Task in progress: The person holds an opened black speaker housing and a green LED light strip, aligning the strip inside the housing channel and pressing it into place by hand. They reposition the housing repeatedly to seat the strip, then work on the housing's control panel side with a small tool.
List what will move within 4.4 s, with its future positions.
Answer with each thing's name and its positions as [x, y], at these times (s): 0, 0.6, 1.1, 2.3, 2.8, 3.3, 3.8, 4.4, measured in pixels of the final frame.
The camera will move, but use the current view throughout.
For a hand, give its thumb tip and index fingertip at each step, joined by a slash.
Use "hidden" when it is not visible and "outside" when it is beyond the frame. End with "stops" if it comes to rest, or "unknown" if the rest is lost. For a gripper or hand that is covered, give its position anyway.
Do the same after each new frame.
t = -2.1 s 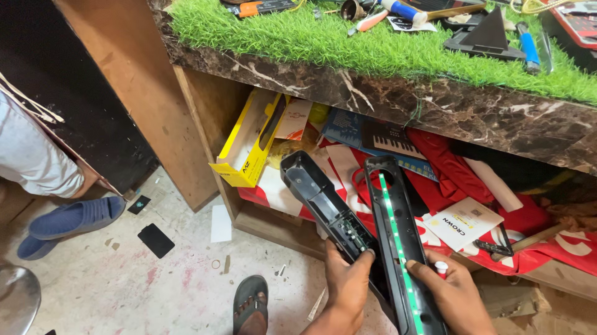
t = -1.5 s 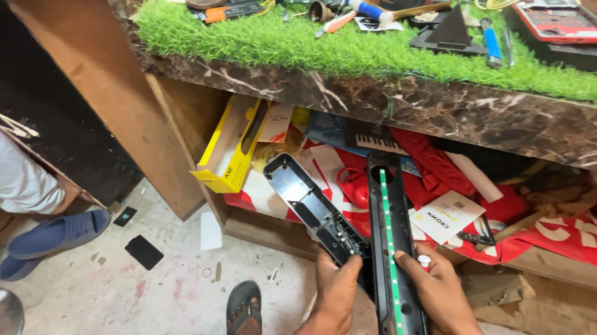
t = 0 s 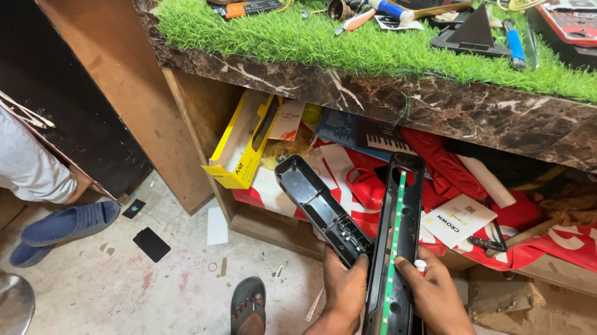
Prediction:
left hand: [364, 257]/[354, 232] [347, 247]/[347, 235] [349, 249]/[345, 236] [352, 250]/[346, 238] [357, 251]/[350, 236] [357, 249]/[352, 237] [357, 249]/[355, 236] [352, 245]/[351, 234]

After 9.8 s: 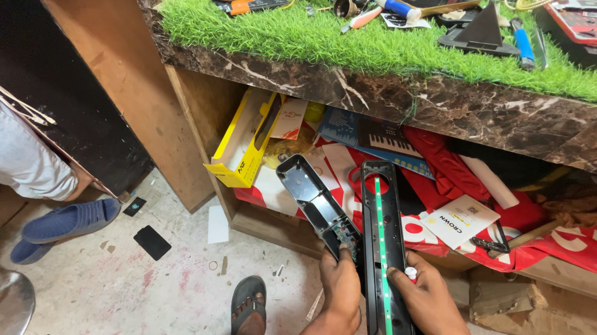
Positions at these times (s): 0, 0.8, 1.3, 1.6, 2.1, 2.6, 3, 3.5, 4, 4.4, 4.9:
black speaker housing shell: [338, 234] [338, 234] [343, 232] [341, 233] [342, 233] [342, 231] [341, 232] [346, 237] [350, 243] [350, 247] [356, 242]
black speaker panel with green LED strip: [384, 256] [389, 255] [391, 253] [391, 253] [388, 254] [387, 255] [386, 255] [391, 269] [394, 271] [398, 256] [403, 258]
small red screwdriver with white cap: [410, 276] [414, 275] [426, 272] [426, 272] [423, 273] [422, 273] [423, 274] [417, 272] [417, 265] [416, 256] [420, 254]
left hand: [344, 246]/[355, 236] [349, 243]/[355, 237] [352, 243]/[354, 239] [349, 243]/[352, 236] [349, 243]/[354, 237] [350, 243]/[352, 235] [350, 242]/[351, 234] [353, 246]/[355, 240] [357, 248]/[360, 245] [358, 249]/[361, 246] [363, 246]/[346, 235]
right hand: [388, 268]/[385, 257] [393, 266]/[390, 259] [400, 265]/[399, 263] [399, 262]/[401, 262] [397, 266]/[395, 263] [394, 265]/[393, 264] [393, 268]/[395, 267] [391, 268]/[406, 257] [382, 264]/[406, 249] [393, 256]/[403, 242] [404, 256]/[399, 246]

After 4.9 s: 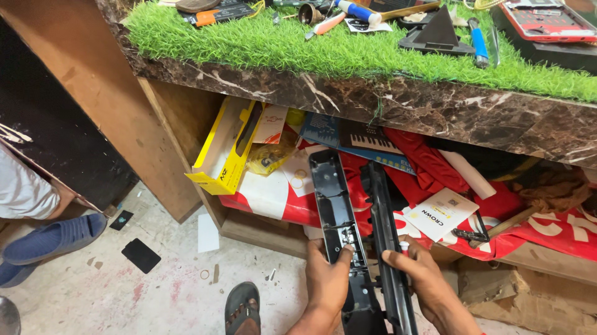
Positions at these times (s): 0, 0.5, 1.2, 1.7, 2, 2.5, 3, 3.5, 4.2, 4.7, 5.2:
black speaker housing shell: [342, 242] [344, 234] [345, 231] [344, 231] [345, 232] [342, 230] stops
black speaker panel with green LED strip: [389, 254] [391, 252] [392, 248] [392, 247] [392, 245] [390, 240] [390, 241] [389, 241] stops
small red screwdriver with white cap: [405, 249] [404, 248] [404, 246] [407, 251] [412, 256] [412, 260] [411, 258] [411, 258] stops
left hand: [349, 245]/[332, 235] [352, 243]/[324, 222] [352, 239]/[345, 226] [351, 241]/[346, 232] [351, 240]/[345, 231] stops
right hand: [389, 252]/[385, 243] [398, 246]/[375, 251] [398, 246]/[379, 244] [390, 255]/[388, 244] [381, 253]/[394, 247] [380, 261]/[391, 241] [383, 259]/[391, 243] [382, 259]/[390, 244] stops

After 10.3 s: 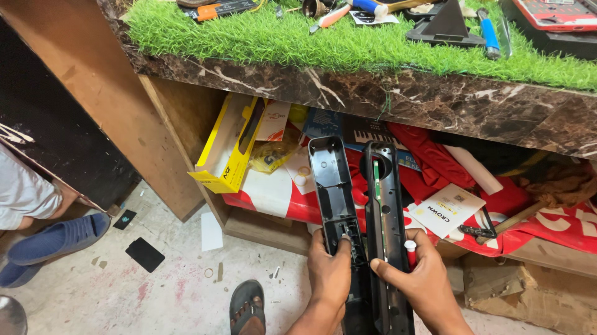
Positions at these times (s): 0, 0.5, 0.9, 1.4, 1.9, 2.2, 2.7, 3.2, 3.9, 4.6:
black speaker panel with green LED strip: [387, 241] [383, 245] [383, 249] [386, 250] [389, 250] [388, 253] [390, 254] [378, 253] [358, 244] [377, 253]
left hand: [345, 237]/[342, 233] [347, 241]/[341, 234] [348, 242]/[342, 233] [349, 241]/[350, 235] [351, 240]/[353, 234] [351, 242]/[351, 235] [351, 241]/[352, 239] [351, 243]/[355, 240] [366, 244]/[375, 245] [349, 245]/[357, 238]
right hand: [375, 260]/[392, 244] [369, 259]/[389, 245] [368, 259]/[391, 247] [377, 259]/[378, 254] [390, 248]/[380, 254] [387, 246]/[379, 257] [378, 255]/[385, 246] [373, 254]/[380, 246] [383, 260]/[377, 243] [400, 260]/[396, 245]

